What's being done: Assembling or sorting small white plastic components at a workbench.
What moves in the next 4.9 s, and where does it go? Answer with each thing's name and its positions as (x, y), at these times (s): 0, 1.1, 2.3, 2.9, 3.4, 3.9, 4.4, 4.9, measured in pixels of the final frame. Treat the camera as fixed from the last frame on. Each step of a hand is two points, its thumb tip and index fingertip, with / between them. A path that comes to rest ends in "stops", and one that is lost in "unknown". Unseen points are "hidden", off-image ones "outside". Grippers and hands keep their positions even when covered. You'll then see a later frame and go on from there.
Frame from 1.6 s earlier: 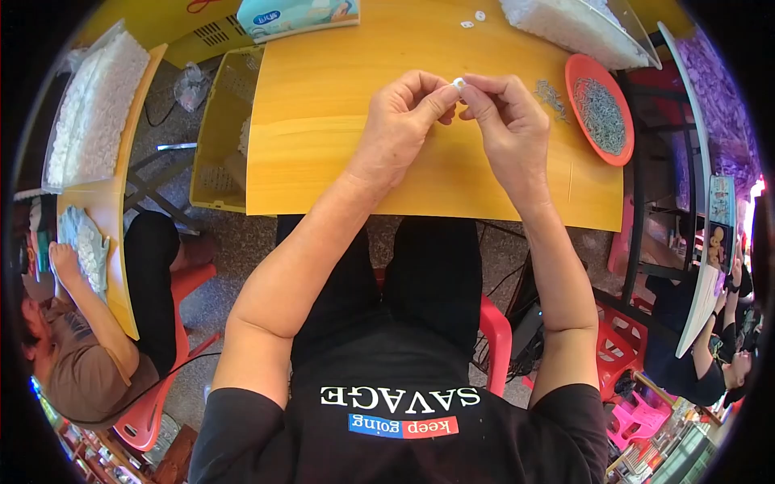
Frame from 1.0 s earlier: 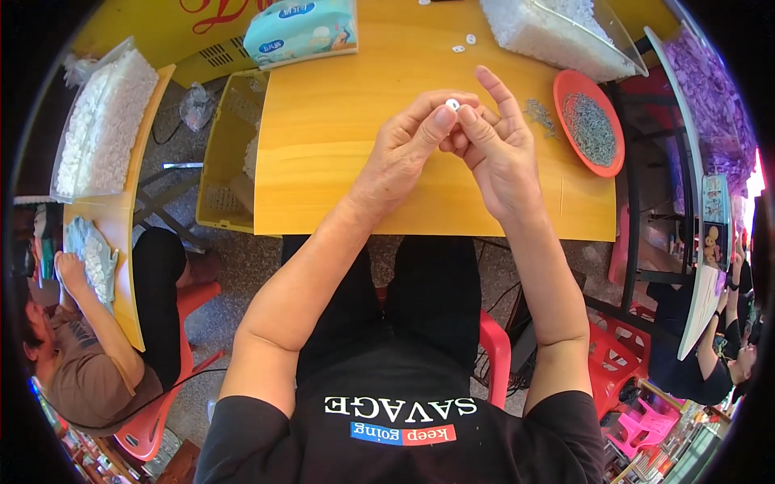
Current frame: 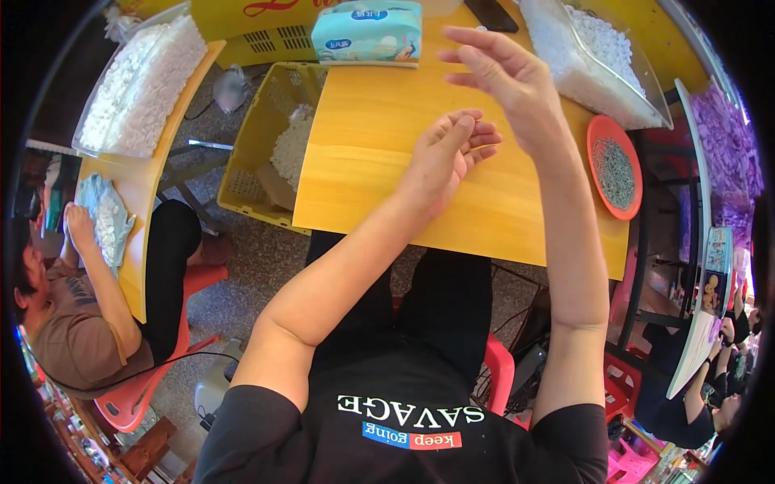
white plastic insert: hidden (496, 138) (503, 152) stops
left hand: (468, 116)/(481, 112) (488, 139)/(492, 134) (500, 153)/(498, 150) stops
right hand: (467, 50)/(453, 35) (504, 136)/(496, 141) (567, 183)/(565, 161) (567, 185)/(565, 165) (560, 185)/(557, 168) (566, 170)/(564, 162) (556, 153)/(557, 149) (550, 146)/(551, 143)

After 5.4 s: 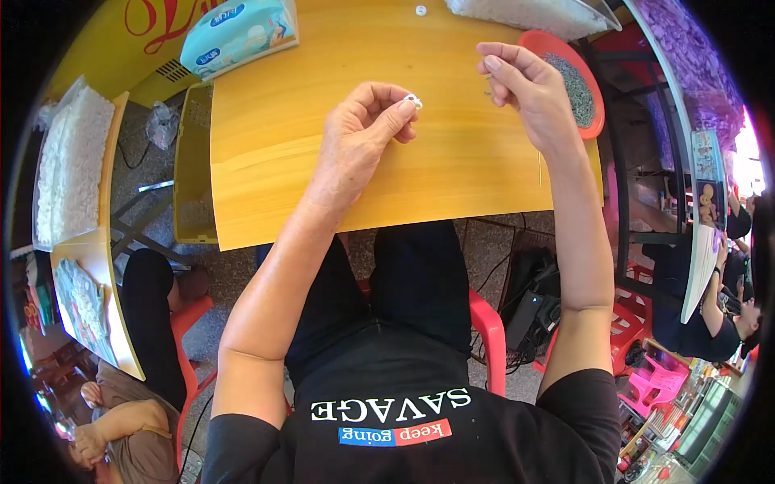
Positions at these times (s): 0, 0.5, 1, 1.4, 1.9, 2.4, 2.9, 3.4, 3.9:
small metal spring: (472, 81) (471, 81) (442, 92) (428, 100) (426, 99) (424, 99) (421, 102) (419, 104) (414, 92)
right hand: (486, 65)/(479, 56) (493, 80)/(469, 70) (452, 90)/(442, 94) (434, 94)/(429, 98) (423, 94)/(420, 97) (435, 98)/(437, 90) (427, 106)/(435, 106) (428, 109)/(434, 108) (429, 42)/(435, 51)

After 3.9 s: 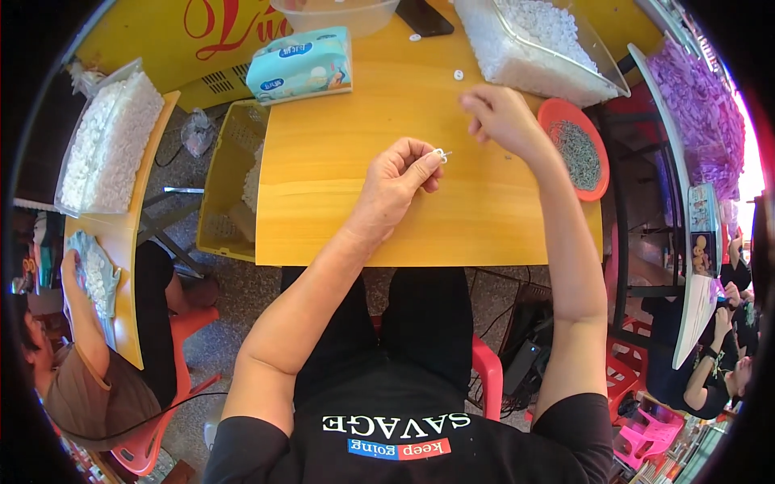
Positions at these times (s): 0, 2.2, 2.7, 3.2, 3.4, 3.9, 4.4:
white oval plastic shell: (459, 75) (474, 149) (461, 154) (462, 153) (460, 153) (453, 153) (449, 156)
right hand: (463, 106)/(466, 114) (478, 152)/(466, 138) (474, 154)/(465, 142) (472, 153)/(465, 138) (472, 154)/(465, 139) (463, 155)/(457, 140) (457, 158)/(452, 144)

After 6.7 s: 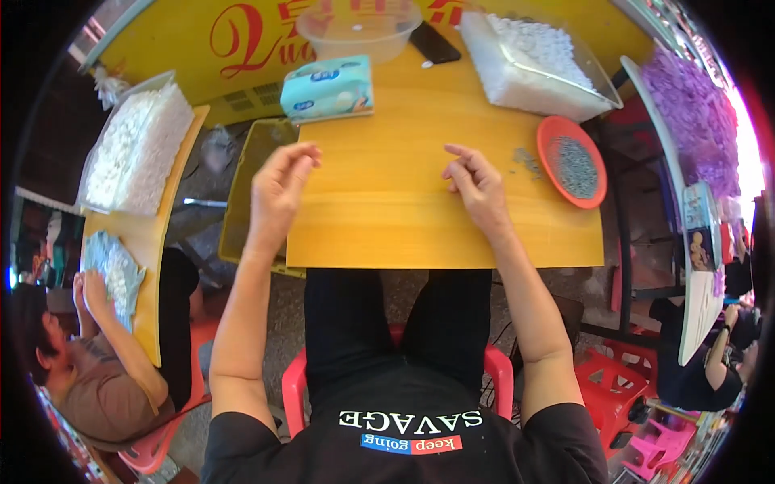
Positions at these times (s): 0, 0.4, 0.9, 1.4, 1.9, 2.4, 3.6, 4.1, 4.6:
handful of white plastic pieces: hidden hidden hidden hidden hidden hidden (542, 10) outside (459, 97)
left hand: (308, 159)/(314, 149) (380, 180)/(386, 174) (378, 187)/(384, 172) (378, 205)/(387, 181) (379, 213)/(389, 192) (463, 33)/(482, 18) outside/(536, 1) outside (455, 91)/(459, 88)
right hand: (456, 165)/(451, 147) (454, 163)/(448, 150) (481, 142)/(459, 135) (564, 31)/(557, 46) (504, 24)/(501, 37) (552, 16)/(552, 32) (554, 7)/(539, 9) outside (472, 101)/(465, 92)

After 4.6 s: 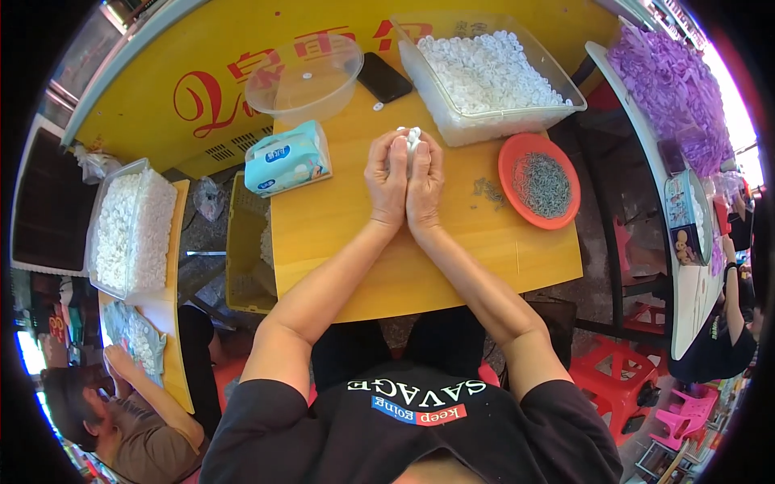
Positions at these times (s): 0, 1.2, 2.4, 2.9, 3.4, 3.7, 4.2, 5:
handful of white plastic pieces: (411, 139) (408, 156) (406, 164) stops
left hand: (400, 142)/(405, 136) (405, 144)/(410, 138) (419, 153)/(410, 126) (367, 138)/(366, 128) (387, 118)/(383, 108) (413, 115)/(411, 106) (422, 133)/(422, 127) (375, 227)/(375, 220)
right hand: (420, 146)/(414, 136) (426, 145)/(421, 135) (436, 149)/(425, 130) (480, 138)/(472, 122) (503, 143)/(505, 125) (511, 146)/(513, 124) (532, 148)/(539, 131) (417, 216)/(414, 209)

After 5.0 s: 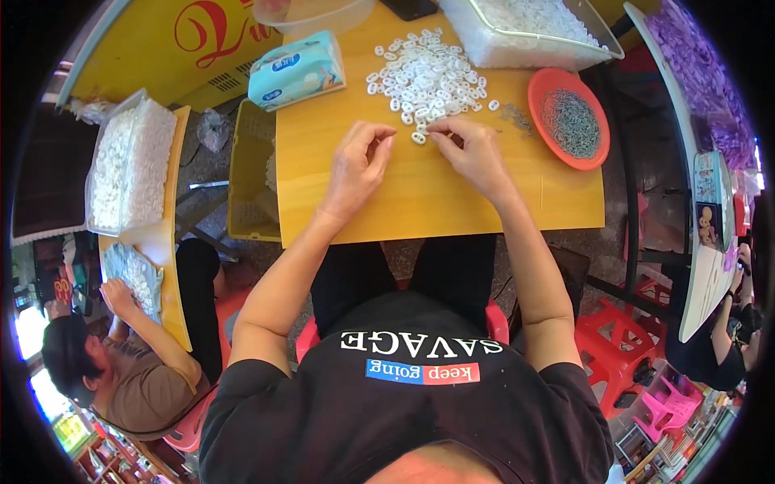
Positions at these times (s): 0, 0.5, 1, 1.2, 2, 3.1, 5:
white oval plastic shell: (419, 138) (416, 139) hidden hidden hidden (394, 146) (394, 146)
white plastic insert: hidden hidden (436, 127) (435, 130) (436, 140) (453, 164) hidden
left hand: (389, 142)/(390, 134) (407, 160)/(410, 147) (415, 154)/(418, 144) (412, 149)/(414, 139) (405, 145)/(405, 134) (451, 164)/(451, 164) unknown
right hand: (436, 134)/(433, 126) (431, 144)/(432, 137) (447, 135)/(446, 128) (442, 140)/(443, 134) (440, 144)/(444, 140) (513, 138)/(513, 132) (504, 137)/(502, 128)

